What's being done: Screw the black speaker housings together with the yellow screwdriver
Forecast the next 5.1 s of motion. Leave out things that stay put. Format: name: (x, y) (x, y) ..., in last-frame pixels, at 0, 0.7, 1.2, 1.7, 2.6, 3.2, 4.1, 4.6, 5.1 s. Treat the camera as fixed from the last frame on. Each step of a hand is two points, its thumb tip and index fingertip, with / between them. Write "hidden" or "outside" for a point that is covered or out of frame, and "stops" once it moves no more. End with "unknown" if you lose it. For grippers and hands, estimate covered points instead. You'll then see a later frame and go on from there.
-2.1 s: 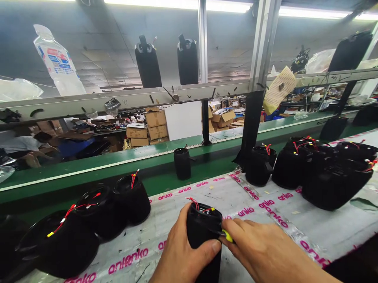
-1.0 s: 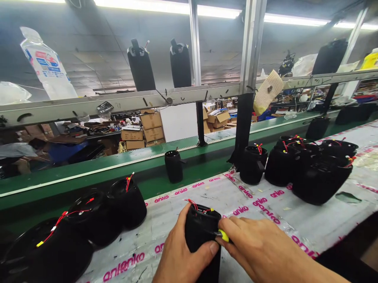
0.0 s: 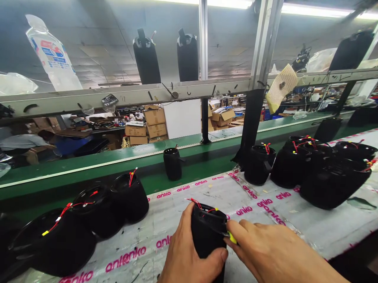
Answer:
black speaker housing with red wires: (209, 240) (204, 239) (195, 226) (195, 228) (197, 231) (197, 232) (191, 231) (191, 233) (191, 234)
yellow and black utility knife: (232, 237) (244, 230) (229, 219) (230, 210) (220, 229) (219, 231) (227, 214) (219, 229) (218, 231)
left hand: (216, 250)/(193, 203) (210, 240)/(189, 203) (207, 233)/(179, 193) (206, 231)/(196, 200) (207, 228)/(196, 199) (209, 230)/(199, 202) (194, 219)/(189, 202) (200, 225)/(183, 195) (202, 228)/(184, 194)
right hand: (254, 245)/(238, 248) (237, 228)/(233, 232) (219, 224)/(212, 214) (223, 215)/(218, 202) (232, 227)/(222, 230) (236, 229)/(223, 230) (223, 219)/(220, 219) (218, 232)/(222, 237) (230, 232)/(222, 237)

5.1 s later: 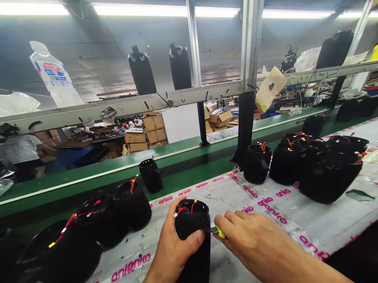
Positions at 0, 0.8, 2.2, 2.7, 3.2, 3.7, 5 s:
black speaker housing with red wires: (194, 237) (195, 232) (189, 230) (187, 230) (187, 229) (187, 229) (189, 232)
yellow and black utility knife: (220, 233) (219, 232) (209, 234) (206, 237) (205, 235) (202, 237) (205, 231)
left hand: (203, 230)/(185, 198) (199, 225)/(183, 199) (198, 224)/(177, 200) (193, 222)/(174, 203) (189, 219)/(171, 200) (193, 222)/(173, 203) (190, 219)/(174, 199)
right hand: (232, 233)/(223, 238) (240, 239)/(227, 238) (213, 235)/(212, 239) (217, 239)/(210, 238) (211, 232)/(207, 234) (209, 232)/(208, 236) (222, 237)/(208, 226)

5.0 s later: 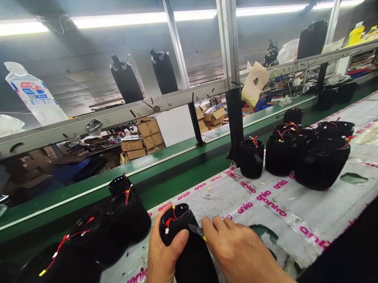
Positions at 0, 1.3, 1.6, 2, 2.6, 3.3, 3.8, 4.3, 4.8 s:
black speaker housing with red wires: (185, 241) hidden (159, 205) (155, 208) (154, 205) stops
black speaker housing with red wires: (121, 189) (121, 189) (121, 189) (114, 195) (102, 184) (195, 241) (213, 236) (207, 242) (208, 241)
yellow and black utility knife: (204, 237) hidden (167, 195) (161, 192) (188, 210) (225, 232) (238, 228) (234, 233) (230, 240)
left hand: (186, 227)/(171, 206) (164, 255)/(139, 207) (109, 184)/(107, 177) (117, 191)/(115, 188) (101, 193)/(104, 183) (193, 236)/(180, 211) (211, 238)/(210, 209) (215, 234)/(202, 209) (219, 235)/(200, 206)

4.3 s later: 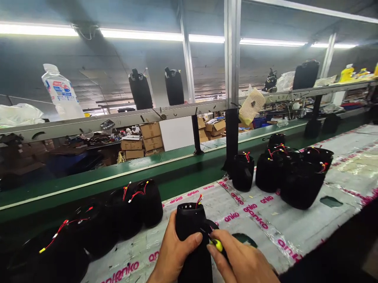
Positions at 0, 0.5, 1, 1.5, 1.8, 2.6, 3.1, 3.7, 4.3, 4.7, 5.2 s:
yellow and black utility knife: (218, 235) (213, 239) (214, 240) (213, 242) (212, 241) (214, 235) (216, 238) (220, 241) (225, 245) (221, 243) (229, 234)
left hand: (201, 231)/(192, 211) (204, 232)/(191, 208) (206, 234)/(190, 208) (203, 230)/(189, 210) (204, 231)/(188, 209) (193, 224)/(184, 208) (202, 232)/(193, 210) (200, 239)/(191, 208) (209, 242)/(201, 215) (205, 243)/(200, 216) (207, 237)/(197, 212)

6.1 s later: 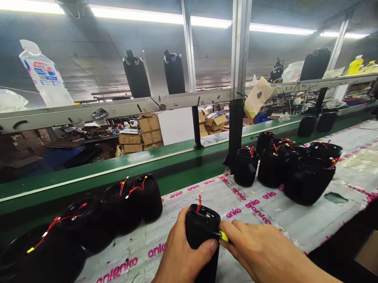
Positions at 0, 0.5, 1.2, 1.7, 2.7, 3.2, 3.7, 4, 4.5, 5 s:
black speaker housing with red wires: (203, 241) (202, 241) (198, 242) (203, 243) (205, 242) (203, 246) (206, 249) (206, 248) (208, 247) (205, 247)
yellow and black utility knife: (224, 236) (222, 237) (219, 234) (224, 236) (228, 238) (231, 230) (226, 240) (230, 241) (230, 243) (241, 241)
left hand: (213, 239)/(203, 212) (209, 240)/(198, 210) (206, 236)/(193, 207) (214, 245)/(201, 211) (215, 250)/(199, 211) (214, 248)/(196, 208) (217, 251)/(201, 210) (219, 252)/(204, 210) (217, 253)/(202, 212) (214, 245)/(196, 209)
right hand: (228, 234)/(227, 241) (252, 251)/(229, 244) (219, 235)/(223, 239) (231, 236)/(227, 243) (254, 248)/(230, 242) (226, 236)/(229, 242) (227, 241)/(232, 252) (241, 244)/(233, 252) (257, 251)/(236, 254) (231, 239)/(230, 242)

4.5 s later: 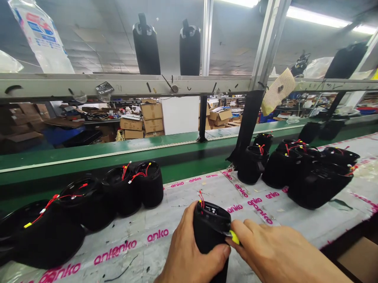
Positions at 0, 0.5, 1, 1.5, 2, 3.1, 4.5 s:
black speaker housing with red wires: (211, 239) (207, 238) (212, 239) (206, 234) (208, 235) (202, 230) (194, 225)
yellow and black utility knife: (234, 237) (250, 237) (237, 226) (241, 231) (236, 231) (237, 226) (215, 228)
left hand: (221, 246)/(207, 204) (218, 237)/(200, 200) (223, 242)/(218, 211) (220, 239)/(196, 193) (221, 241)/(200, 194) (208, 222)/(189, 194) (206, 220)/(177, 195)
right hand: (264, 248)/(241, 249) (239, 235)/(237, 237) (234, 229)/(227, 226) (237, 236)/(234, 229) (235, 233)/(236, 233) (229, 228)/(228, 227) (226, 232)/(219, 233)

